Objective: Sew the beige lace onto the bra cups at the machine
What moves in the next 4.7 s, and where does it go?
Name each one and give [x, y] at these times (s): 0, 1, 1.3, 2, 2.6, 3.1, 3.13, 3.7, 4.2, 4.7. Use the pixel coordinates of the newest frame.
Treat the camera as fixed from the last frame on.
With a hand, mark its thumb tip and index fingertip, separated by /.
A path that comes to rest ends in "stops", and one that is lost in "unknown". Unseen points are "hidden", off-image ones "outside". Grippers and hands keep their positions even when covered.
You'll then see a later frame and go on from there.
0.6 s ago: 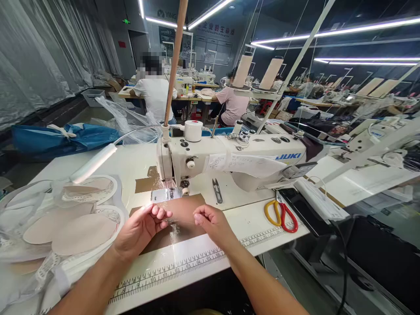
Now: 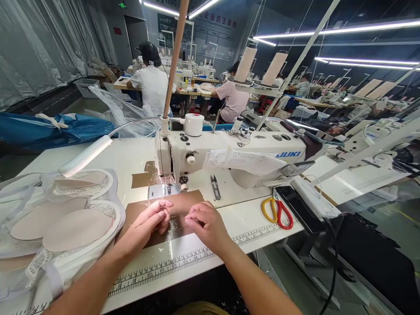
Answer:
left hand: [166, 209]/[172, 207] [179, 221]/[180, 226] [181, 217]/[182, 225] [181, 215]/[184, 220] [180, 216]/[182, 222] [179, 214]/[180, 220] [179, 214]/[180, 220] [180, 215]/[181, 222] stops
right hand: [188, 220]/[186, 224] [183, 219]/[183, 228] [182, 220]/[181, 228] [185, 218]/[185, 224] [191, 215]/[189, 222] [195, 209]/[190, 213] [194, 209]/[189, 213] [186, 216]/[184, 217] [184, 219]/[183, 222] [184, 221]/[192, 234]

